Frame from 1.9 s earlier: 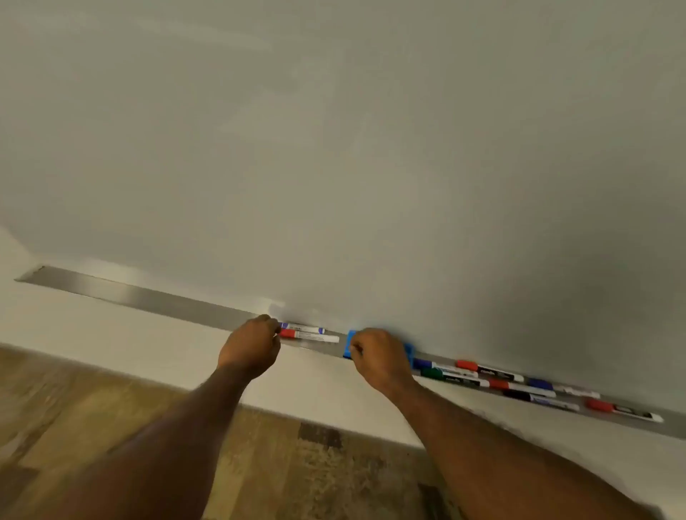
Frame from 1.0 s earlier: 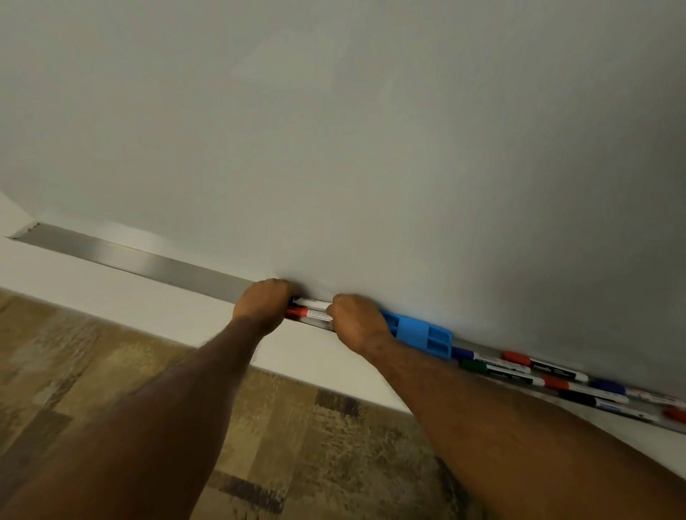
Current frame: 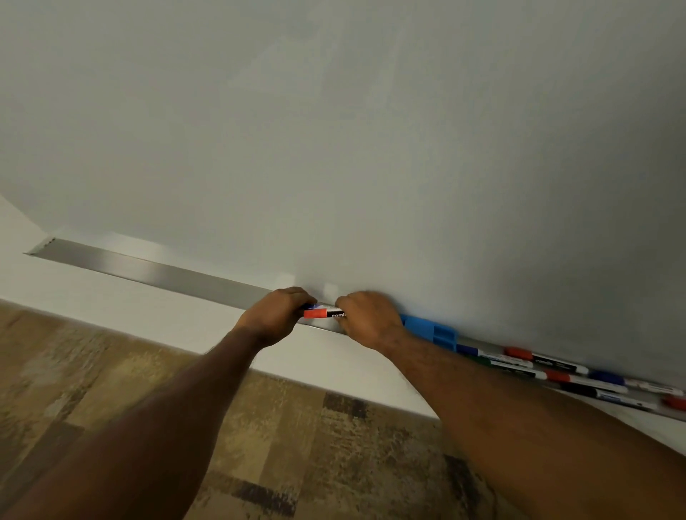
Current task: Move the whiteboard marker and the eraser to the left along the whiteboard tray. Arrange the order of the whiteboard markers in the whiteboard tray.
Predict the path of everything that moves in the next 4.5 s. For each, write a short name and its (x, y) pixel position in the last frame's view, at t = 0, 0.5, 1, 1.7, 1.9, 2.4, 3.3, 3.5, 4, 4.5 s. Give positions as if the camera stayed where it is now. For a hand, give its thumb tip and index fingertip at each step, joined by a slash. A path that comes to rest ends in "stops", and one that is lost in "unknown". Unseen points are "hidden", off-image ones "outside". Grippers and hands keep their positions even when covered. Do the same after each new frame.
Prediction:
white marker with orange-red cap: (333, 313) (367, 327) (438, 335) (554, 340) (570, 350) (571, 368) (573, 372) (572, 375) stops
white marker with blue cap: (319, 307) (357, 321) (422, 335) (512, 354) (512, 352) (511, 355) (507, 353) (503, 353) (496, 351) (498, 351)
left hand: (303, 306)/(314, 302) (347, 346)/(353, 311) (416, 329)/(421, 315) (471, 344)/(472, 337) (474, 345)/(473, 336) (474, 351)/(469, 342) (543, 395)/(527, 349) (545, 400)/(524, 351) (540, 400)/(517, 349) (534, 407)/(515, 353)
right hand: (338, 313)/(345, 310) (367, 328)/(374, 316) (440, 340)/(440, 332) (553, 344)/(552, 345) (572, 357)/(567, 355) (583, 373)/(576, 366) (572, 392)/(578, 369) (567, 395)/(574, 368) (558, 403)/(573, 368) (554, 404)/(573, 367)

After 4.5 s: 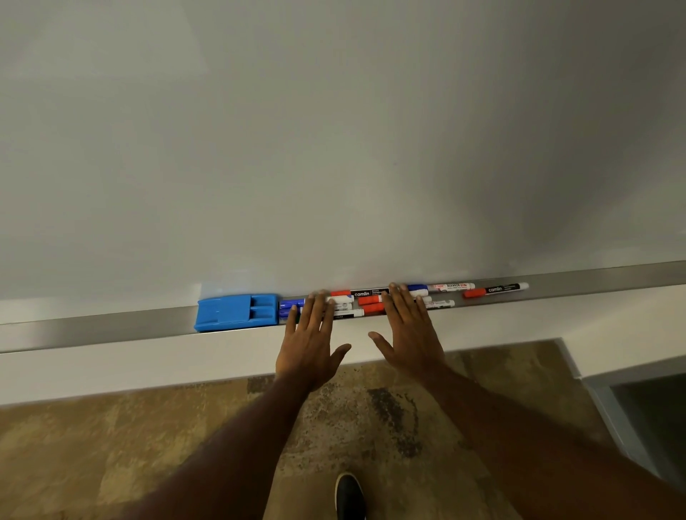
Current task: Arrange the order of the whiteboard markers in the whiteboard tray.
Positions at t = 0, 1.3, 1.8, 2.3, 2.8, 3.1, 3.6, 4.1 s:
white marker with dark blue cap: (441, 287) (441, 287) (441, 287) (444, 285) (470, 286) (466, 290) (470, 283) (470, 283)
red-capped marker with black label: (495, 289) (496, 289) (483, 298) stops
left hand: (351, 341)/(330, 298) (378, 328)/(361, 292) (387, 323)/(374, 290) (384, 323)/(372, 296) (394, 325)/(380, 297) (383, 322)/(370, 296) (358, 301)/(338, 290) (352, 295)/(337, 285)
right hand: (370, 331)/(385, 292) (464, 303)/(458, 305) (451, 287)/(451, 288) (452, 291)/(454, 288) (475, 291)/(476, 291) (468, 301)/(468, 293) (401, 291)/(406, 299) (392, 288)/(401, 305)

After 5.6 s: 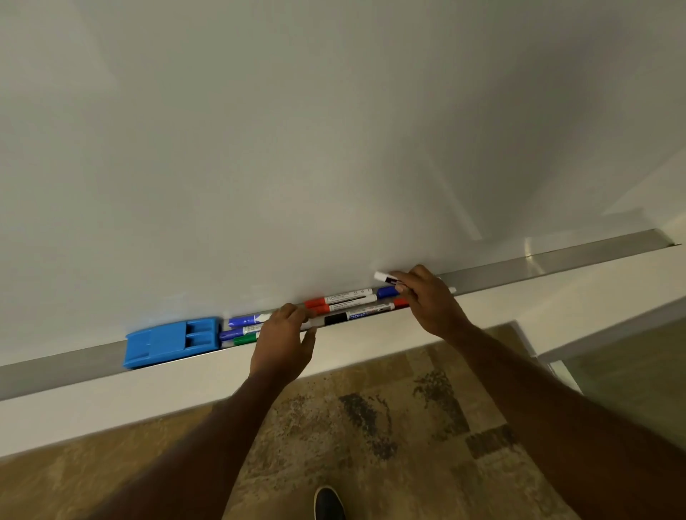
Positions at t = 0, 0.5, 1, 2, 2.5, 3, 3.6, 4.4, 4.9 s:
red-capped marker with black label: (402, 283) (410, 289) (416, 292) stops
left hand: (314, 327)/(314, 313) (303, 326)/(303, 311) (286, 327)/(281, 310) (276, 340)/(260, 317) (277, 343)/(266, 321) (271, 340)/(264, 313) (301, 327)/(301, 298) (313, 329)/(316, 306) (299, 332)/(298, 305)
right hand: (401, 284)/(393, 270) (407, 291)/(399, 283) (371, 304)/(366, 294) (304, 321)/(308, 325) (302, 319)/(305, 318) (297, 328)/(289, 314) (344, 317)/(341, 299) (330, 344)/(327, 311) (334, 334)/(343, 303)

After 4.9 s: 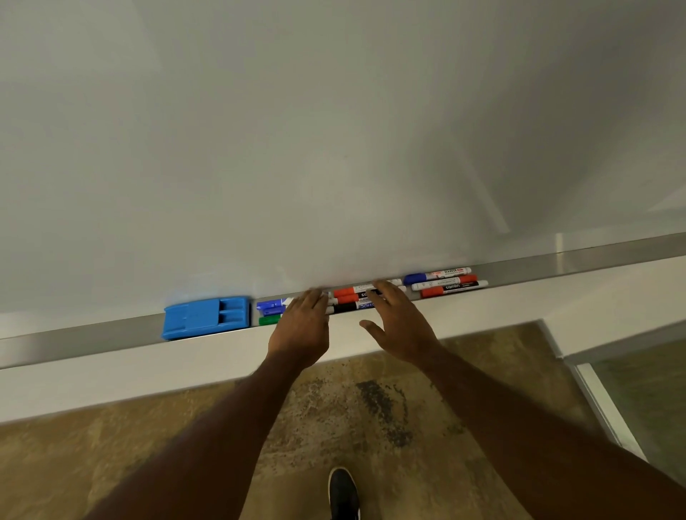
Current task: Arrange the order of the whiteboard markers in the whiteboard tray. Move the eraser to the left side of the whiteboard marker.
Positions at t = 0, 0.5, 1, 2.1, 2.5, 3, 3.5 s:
red-capped marker with black label: (454, 287) (455, 289) (454, 289) (439, 291) stops
left hand: (326, 315)/(325, 289) (345, 307)/(347, 286) (372, 306)/(374, 282) (371, 313)/(371, 290) (307, 308)/(309, 288) (182, 327)/(140, 322) (201, 330)/(181, 323)
right hand: (360, 319)/(369, 290) (416, 294)/(424, 274) (422, 305)/(428, 284) (414, 302)/(421, 286) (346, 309)/(351, 295) (237, 351)/(249, 322) (223, 357)/(239, 324)

